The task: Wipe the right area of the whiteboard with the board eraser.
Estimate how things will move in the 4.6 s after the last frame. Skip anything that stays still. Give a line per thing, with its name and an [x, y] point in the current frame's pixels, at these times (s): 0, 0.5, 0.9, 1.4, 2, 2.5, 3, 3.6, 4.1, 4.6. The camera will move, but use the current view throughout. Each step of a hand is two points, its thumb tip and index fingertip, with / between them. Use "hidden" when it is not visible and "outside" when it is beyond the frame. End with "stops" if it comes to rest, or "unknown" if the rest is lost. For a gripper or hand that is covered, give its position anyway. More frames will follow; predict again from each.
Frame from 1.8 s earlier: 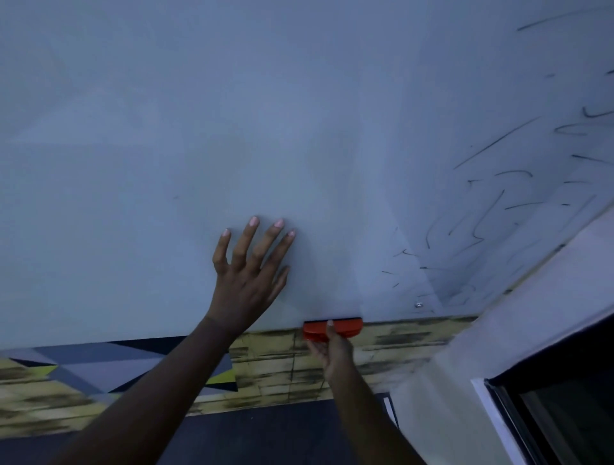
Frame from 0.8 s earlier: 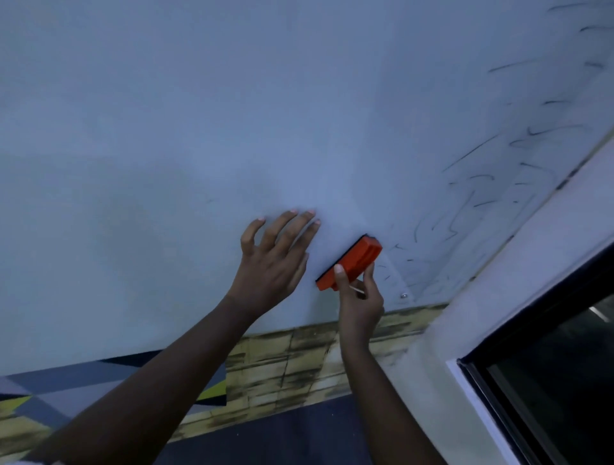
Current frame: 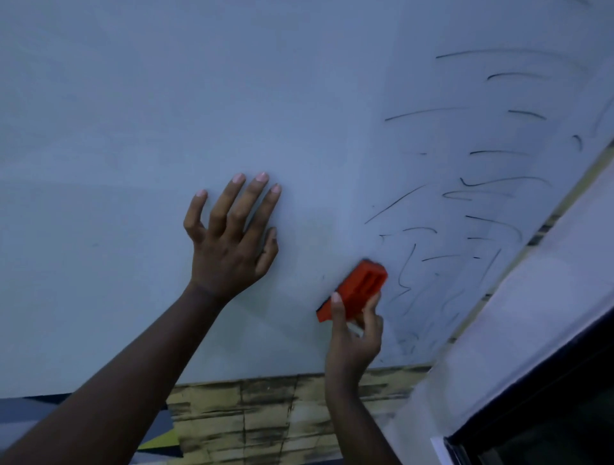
red board eraser: [353, 290] [309, 321] [422, 258] [322, 273] [416, 205] [318, 255] [479, 159] [413, 124] [503, 54] outside
left hand: [263, 222]/[258, 183] [263, 224]/[259, 184] [264, 226]/[261, 187] [266, 226]/[261, 187] [267, 229]/[264, 190] [268, 229]/[264, 190] [276, 145]/[263, 86] outside stops
right hand: [343, 295]/[379, 292] [309, 334]/[329, 296] [401, 265]/[445, 253] [313, 289]/[342, 250] [400, 216]/[442, 191] [314, 271]/[338, 225] [462, 159]/[521, 142] [395, 149]/[443, 96] [469, 57]/[523, 36] outside

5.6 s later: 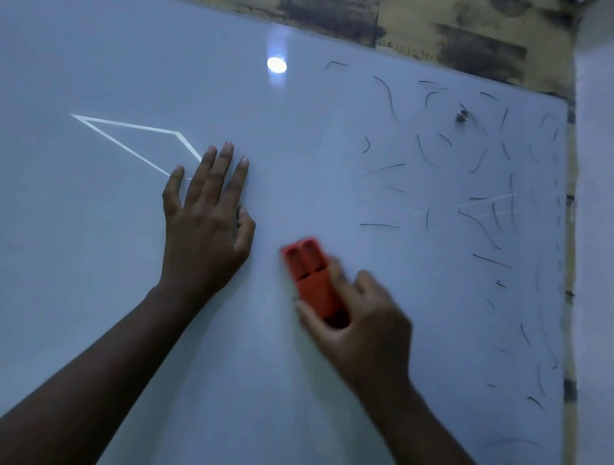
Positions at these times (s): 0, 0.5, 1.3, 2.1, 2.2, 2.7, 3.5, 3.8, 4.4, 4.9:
red board eraser: [316, 282] [342, 248] [479, 233] [418, 158] [448, 149] [351, 97] [438, 130] [473, 154] [496, 105] [482, 85]
left hand: [235, 207]/[233, 156] [234, 206]/[235, 158] [282, 191]/[279, 142] [313, 110]/[304, 71] [314, 110]/[304, 72] [314, 110]/[297, 70] [314, 117]/[310, 69] [386, 139]/[391, 90] [426, 144]/[406, 106] [427, 148]/[408, 106]
right hand: [303, 304]/[332, 258] [317, 273]/[346, 234] [469, 226]/[506, 213] [413, 151]/[447, 125] [438, 135]/[481, 118] [331, 87]/[365, 66] [428, 132]/[464, 102] [465, 163]/[488, 125] [486, 116]/[512, 78] [488, 98]/[508, 57]

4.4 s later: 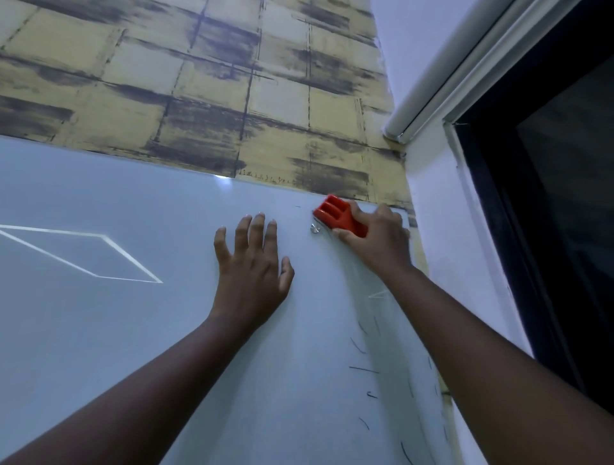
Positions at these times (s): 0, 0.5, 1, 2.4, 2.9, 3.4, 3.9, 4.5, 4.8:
red board eraser: [343, 219] [330, 204] [379, 224] [390, 241] [374, 256] [419, 280] [352, 348] [423, 349] [351, 416]
left hand: [280, 257]/[264, 223] [281, 260]/[265, 223] [282, 265]/[268, 228] [282, 283]/[267, 244] [279, 286]/[266, 248] [278, 297]/[266, 257] [278, 302]/[264, 262] [275, 319]/[263, 278] [276, 326]/[264, 283]
right hand: [335, 228]/[352, 198] [335, 214]/[344, 183] [374, 233]/[395, 213] [381, 248]/[409, 222] [378, 271]/[388, 236] [412, 287]/[434, 261] [359, 367]/[358, 317] [405, 369]/[428, 327] outside/[353, 402]

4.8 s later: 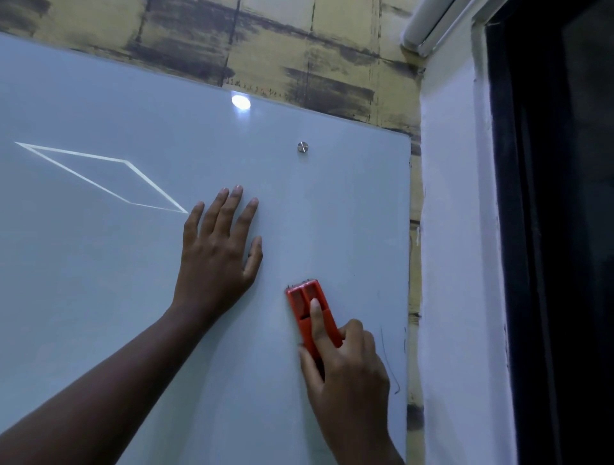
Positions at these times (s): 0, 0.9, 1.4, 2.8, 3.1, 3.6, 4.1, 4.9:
red board eraser: [315, 319] [336, 343] [367, 361] outside outside outside outside outside
left hand: [252, 237]/[243, 196] [243, 281]/[236, 238] [242, 305]/[234, 261] [235, 399]/[225, 350] [236, 417]/[226, 366] outside/[222, 429] outside/[220, 455] outside
right hand: [298, 363]/[318, 308] [307, 384]/[334, 336] [349, 386]/[373, 343] outside outside outside outside outside

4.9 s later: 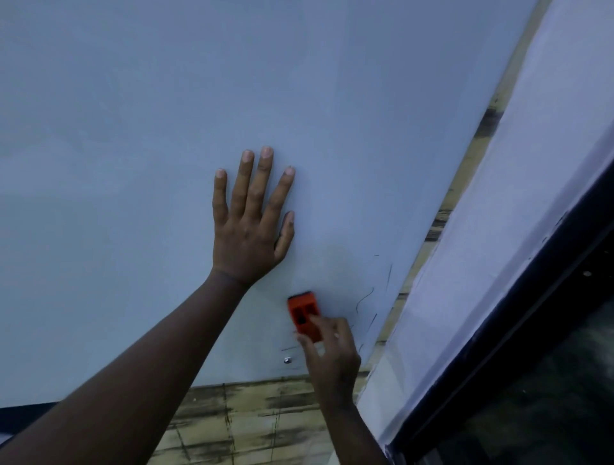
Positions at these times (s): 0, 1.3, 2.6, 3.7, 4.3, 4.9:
red board eraser: [307, 319] [338, 334] [315, 357] [290, 378] [363, 350] [363, 311]
left hand: [283, 206]/[274, 163] [285, 221]/[282, 181] [288, 230]/[284, 192] [288, 241]/[285, 205] [289, 244]/[286, 209] [290, 246]/[288, 212]
right hand: [296, 334]/[317, 312] [344, 327]/[339, 335] [317, 350]/[315, 360] [291, 379]/[289, 385] [362, 346]/[363, 352] [344, 320]/[376, 306]

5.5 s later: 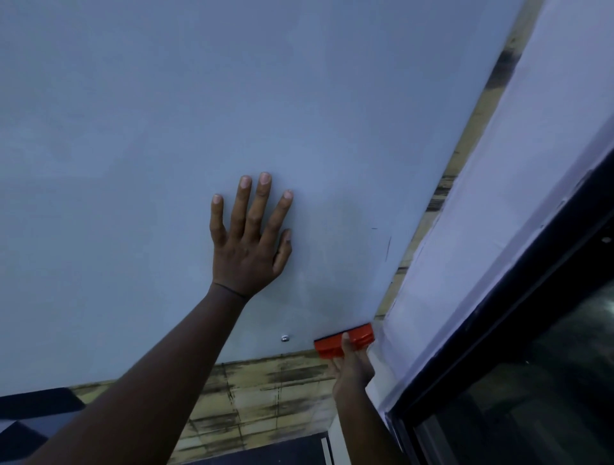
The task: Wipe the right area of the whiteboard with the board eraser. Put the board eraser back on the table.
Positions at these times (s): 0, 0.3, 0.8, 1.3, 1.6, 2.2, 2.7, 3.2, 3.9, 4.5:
red board eraser: [344, 340] [393, 270] [383, 253] [390, 272] [362, 208] [404, 214] [345, 331] [263, 377] [347, 305] [324, 249]
left hand: [280, 225]/[276, 187] [281, 225]/[276, 188] [279, 228]/[277, 192] [280, 231]/[277, 195] [281, 231]/[278, 196] [281, 233]/[278, 197] [284, 237]/[279, 201] [256, 263]/[261, 228] [204, 256]/[206, 220] [174, 244]/[162, 166]
right hand: [343, 337]/[351, 339] [381, 264]/[414, 264] [368, 255]/[405, 248] [388, 260]/[418, 262] [341, 219]/[388, 192] [389, 217]/[435, 199] [339, 328]/[361, 331] [258, 370]/[264, 379] [330, 307]/[373, 291] [330, 266]/[351, 189]

